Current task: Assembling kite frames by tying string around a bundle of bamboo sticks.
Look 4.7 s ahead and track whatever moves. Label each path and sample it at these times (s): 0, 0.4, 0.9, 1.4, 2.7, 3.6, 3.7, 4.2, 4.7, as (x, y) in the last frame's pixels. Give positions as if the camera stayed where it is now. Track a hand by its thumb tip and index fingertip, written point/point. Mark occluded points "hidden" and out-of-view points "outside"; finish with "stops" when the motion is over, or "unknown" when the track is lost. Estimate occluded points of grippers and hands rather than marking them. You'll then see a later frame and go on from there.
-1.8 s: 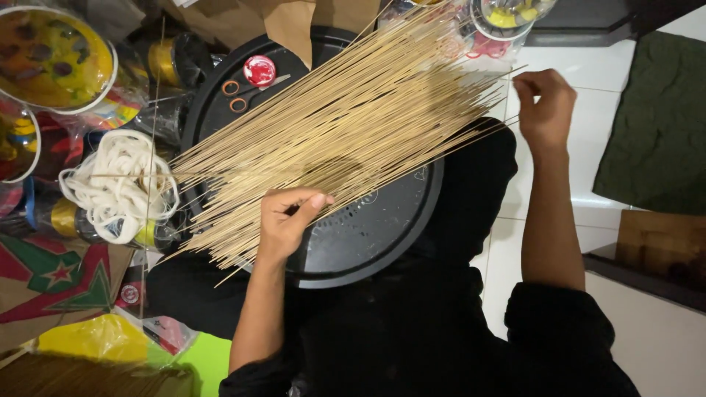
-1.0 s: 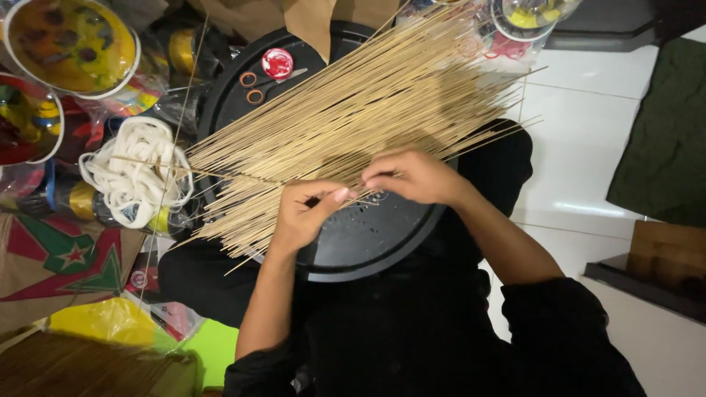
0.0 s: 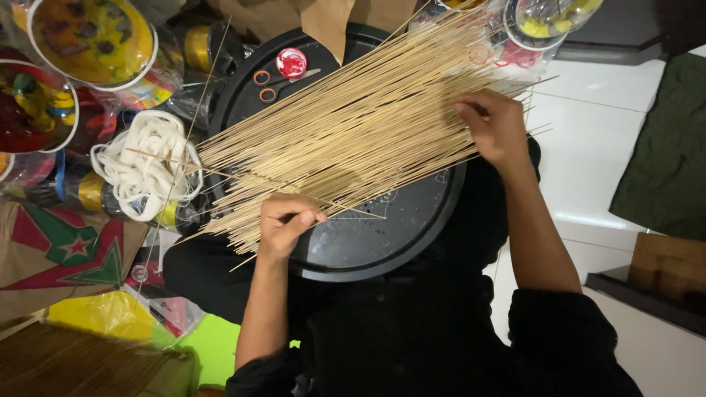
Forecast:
cross-shaped bamboo kite frame: (245, 179) (235, 173) (228, 175) (207, 177) (215, 143) (210, 120) (243, 90) (313, 65) (328, 72)
thin white string: (392, 198) (380, 197) (371, 207) (351, 206) (247, 246) (188, 247) (192, 250) (312, 229) (326, 225)
left hand: (314, 215)/(323, 220) (337, 219)/(343, 221) (322, 236)/(329, 238) (283, 216)/(216, 163) (51, 275)/(83, 256) (84, 248)/(112, 234) (85, 243)/(113, 234) (218, 146)/(191, 126) (303, 105)/(306, 85)
right hand: (458, 107)/(454, 103) (484, 70)/(485, 64) (460, 61)/(457, 47) (228, 118)/(217, 101) (261, 169)/(258, 165) (243, 161)/(241, 157) (270, 135)/(269, 129) (323, 109)/(324, 103) (329, 97)/(333, 89)

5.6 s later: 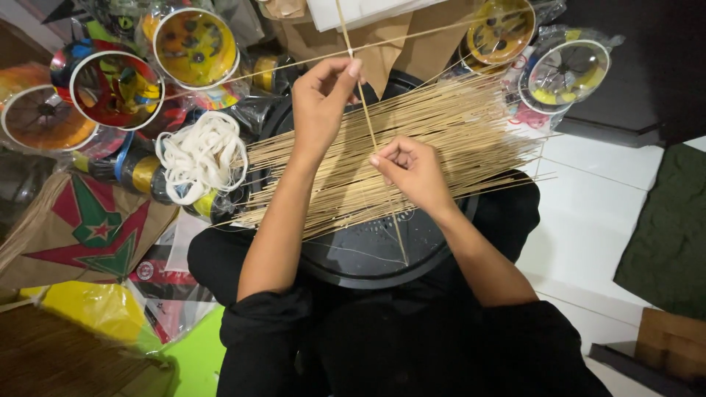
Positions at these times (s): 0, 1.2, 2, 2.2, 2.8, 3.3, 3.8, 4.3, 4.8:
cross-shaped bamboo kite frame: (365, 110) (372, 132) (357, 145) (361, 138) (365, 142) (373, 146) (381, 147) (369, 141) (369, 143)
thin white string: (364, 254) (368, 271) (348, 285) (349, 261) (357, 268) (374, 273) (371, 269) stops
left hand: (357, 68)/(362, 68) (373, 126)/(382, 120) (358, 98)/(365, 92) (362, 100)/(364, 93) (366, 104)/(364, 99) (374, 115)/(374, 109) (373, 113)/(379, 108) (362, 102)/(364, 100) (362, 105)/(363, 100)
right hand: (373, 164)/(376, 164) (382, 113)/(367, 110) (361, 128)/(354, 137) (366, 127)/(358, 132) (396, 85)/(383, 83) (381, 87)/(369, 101) (373, 82)/(362, 97) (383, 78)/(372, 86) (369, 117)/(376, 108)

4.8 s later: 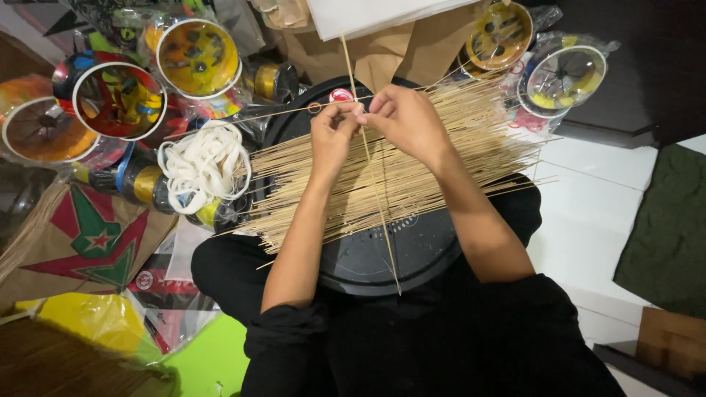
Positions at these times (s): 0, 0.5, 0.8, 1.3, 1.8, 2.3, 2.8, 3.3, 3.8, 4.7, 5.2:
cross-shaped bamboo kite frame: (367, 150) (371, 150) (369, 151) (368, 150) (368, 150) (369, 152) (370, 155) (362, 150) (273, 129) (269, 130) (267, 140)
thin white string: (370, 273) (370, 272) (370, 273) (370, 272) (369, 272) (370, 274) (369, 275) (370, 274) (409, 232) (403, 249) (356, 259)
left hand: (360, 112)/(361, 107) (362, 117)/(363, 110) (364, 113)/(366, 109) (362, 110)/(363, 108) (362, 113)/(362, 109) (361, 114)/(363, 110) (364, 117)/(366, 115) (356, 114)/(358, 108) (227, 73)/(225, 69) (221, 81)/(222, 79) (225, 94)/(226, 80)
right hand: (367, 124)/(374, 116) (363, 112)/(368, 109) (370, 108)/(368, 108) (381, 100)/(379, 102) (369, 111)/(363, 112) (376, 107)/(361, 103) (366, 108)/(371, 107) (397, 69)/(389, 60) (579, 36)/(572, 31) (395, 213)/(382, 204) (332, 225)/(323, 226)

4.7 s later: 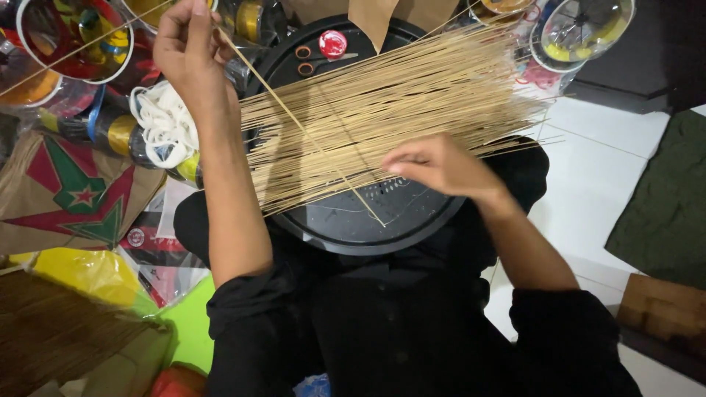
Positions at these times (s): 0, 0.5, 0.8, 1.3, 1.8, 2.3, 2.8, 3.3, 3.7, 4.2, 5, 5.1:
cross-shaped bamboo kite frame: (256, 74) (253, 84) (255, 98) (250, 107) (259, 101) (273, 101) (283, 100) (291, 94) (313, 93) (289, 88) (277, 88) (280, 86)
thin white string: (403, 212) (353, 221) (349, 227) (343, 220) (363, 219) (369, 220) (369, 223) (369, 223) (383, 219) (373, 219) (429, 243) (418, 262)
left hand: (196, 9)/(198, 7) (201, 26)/(202, 9) (243, 69)/(261, 54) (232, 78)/(247, 70) (244, 71)/(256, 63) (259, 70)/(272, 61) (269, 69)/(283, 61) (313, 115)/(340, 92) (361, 239)/(363, 238) (347, 223)/(349, 228) (436, 286)/(414, 270) (412, 258)/(382, 253)
right hand: (395, 173)/(382, 163) (328, 184)/(318, 185) (319, 186)/(313, 188) (375, 220)/(361, 211) (402, 222)/(392, 222) (406, 220)/(396, 217) (390, 196)/(378, 190) (362, 187)/(353, 186) (364, 174)/(359, 174) (359, 178)/(355, 177) (349, 180)/(343, 176) (351, 178)/(344, 172)

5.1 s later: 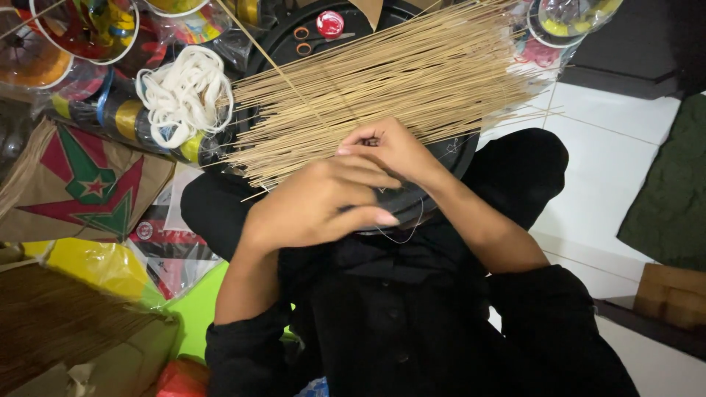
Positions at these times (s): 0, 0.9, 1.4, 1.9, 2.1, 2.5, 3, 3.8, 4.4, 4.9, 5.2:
cross-shaped bamboo kite frame: (270, 64) (281, 64) (284, 64) (259, 77) (244, 86) (188, 107) (193, 92) (254, 59) (237, 39) (384, 36) (408, 62)
thin white string: (408, 234) (387, 223) (386, 225) (380, 227) (375, 226) (363, 218) (358, 212) (369, 202) (380, 197) (387, 207) (387, 207)
left hand: (395, 219)/(368, 219) (308, 97)/(313, 94) (311, 98)/(317, 96) (295, 115)/(299, 112) (275, 120)/(281, 117) (227, 132)/(233, 129) (225, 111)/(231, 109) (287, 93)/(292, 92) (310, 117)/(315, 113) (397, 137)/(402, 132) (406, 151)/(413, 150)
right hand: (344, 155)/(337, 150) (372, 182)/(365, 177) (377, 194)/(375, 192) (366, 200)/(372, 198) (361, 203)/(366, 200) (340, 204)/(348, 198) (337, 187)/(344, 183) (391, 174)/(379, 167) (391, 153)/(405, 149) (399, 94)/(411, 94) (381, 52)/(387, 51)

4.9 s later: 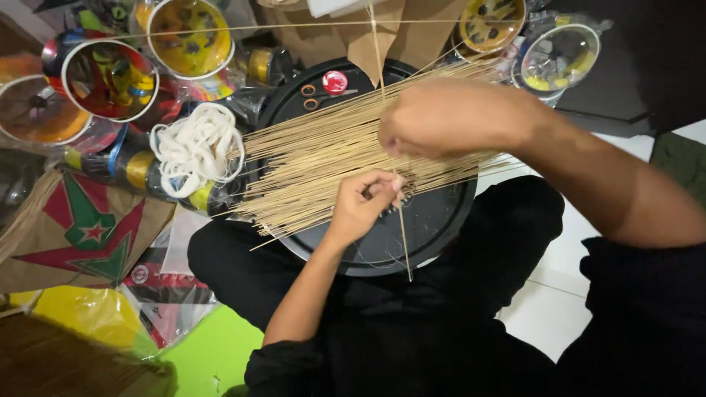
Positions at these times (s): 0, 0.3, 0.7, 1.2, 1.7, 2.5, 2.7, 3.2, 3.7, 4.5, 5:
cross-shaped bamboo kite frame: (384, 99) (405, 120) (401, 141) (392, 142) (382, 140) (405, 129) (409, 127) (404, 120) (376, 115) (326, 107) (323, 94)
thin white string: (392, 251) (390, 251) (404, 280) (387, 272) (385, 268) (386, 257) (381, 257) (385, 254) (385, 259) (385, 256) (370, 252)
left hand: (397, 186)/(401, 181) (405, 198)/(412, 197) (386, 188)/(400, 181) (390, 159)/(396, 155) (382, 160)/(388, 155) (247, 95)/(258, 95) (227, 96)/(237, 95) (274, 110)/(234, 93) (385, 132)/(389, 129) (336, 114)/(341, 111) (344, 125)/(346, 120)
right hand: (400, 150)/(410, 149) (382, 113)/(387, 112) (393, 123)/(394, 119) (384, 128)/(384, 133) (392, 164)/(405, 174) (400, 173)/(401, 188) (401, 171)/(402, 186) (398, 165)/(400, 181) (382, 169)/(381, 168) (408, 238)/(405, 241) (392, 267)/(387, 269)

